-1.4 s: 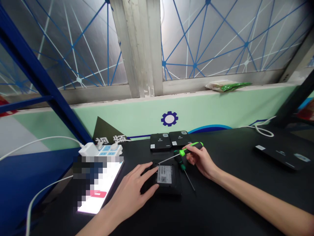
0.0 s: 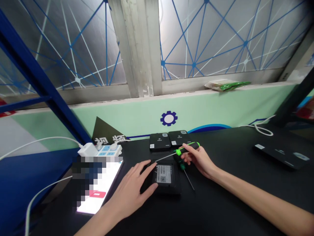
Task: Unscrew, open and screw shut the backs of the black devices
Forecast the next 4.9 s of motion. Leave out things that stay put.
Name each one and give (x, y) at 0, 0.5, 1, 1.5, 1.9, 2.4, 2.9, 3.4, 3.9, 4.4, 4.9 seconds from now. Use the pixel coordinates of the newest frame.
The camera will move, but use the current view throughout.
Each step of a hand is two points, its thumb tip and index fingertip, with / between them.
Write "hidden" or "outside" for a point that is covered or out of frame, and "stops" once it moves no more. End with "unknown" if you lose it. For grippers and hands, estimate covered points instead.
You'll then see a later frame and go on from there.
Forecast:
bright green and black screwdriver: (180, 151) (180, 152) (179, 152) (178, 154) (183, 150) (183, 152) (183, 151) (182, 152) (184, 152) (185, 150) (196, 145)
right hand: (184, 144)/(180, 151) (183, 145)/(179, 150) (182, 146)/(179, 151) (180, 148)/(179, 155) (186, 143)/(182, 148) (185, 144)/(183, 149) (186, 145)/(183, 150) (185, 145)/(182, 150) (187, 144)/(184, 149) (187, 143)/(185, 148) (198, 135)/(199, 142)

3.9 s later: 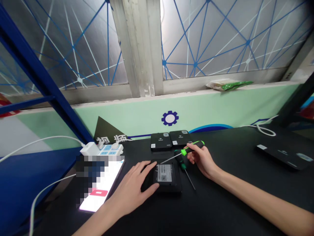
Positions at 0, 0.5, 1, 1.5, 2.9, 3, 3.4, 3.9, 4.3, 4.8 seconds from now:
bright green and black screwdriver: (185, 151) (186, 150) (197, 145) (197, 145) (194, 154) (193, 154) (190, 158) (193, 159) (186, 155) (184, 157)
right hand: (188, 144)/(185, 149) (189, 143)/(186, 148) (199, 135)/(200, 142) (199, 136)/(200, 144) (192, 143)/(195, 151) (190, 144)/(195, 152) (185, 149)/(194, 155) (188, 151)/(197, 158) (188, 148)/(189, 154) (185, 151)/(187, 156)

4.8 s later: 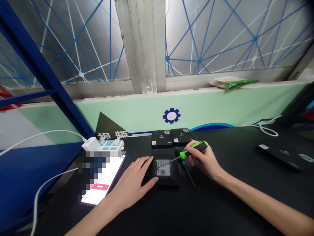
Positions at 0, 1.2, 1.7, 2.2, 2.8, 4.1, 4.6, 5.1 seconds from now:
bright green and black screwdriver: (185, 154) (193, 151) (192, 150) (192, 149) (190, 149) (194, 148) (176, 139) (170, 137)
left hand: (155, 178)/(155, 157) (154, 175)/(153, 156) (152, 171)/(155, 157) (155, 179)/(163, 174) (157, 182)/(165, 177) (154, 176)/(156, 159) stops
right hand: (187, 148)/(188, 153) (192, 142)/(194, 149) (192, 141)/(193, 148) (193, 140)/(194, 146) (192, 141)/(193, 148) (193, 142)/(197, 147) (168, 134)/(180, 139) (167, 139)/(168, 140)

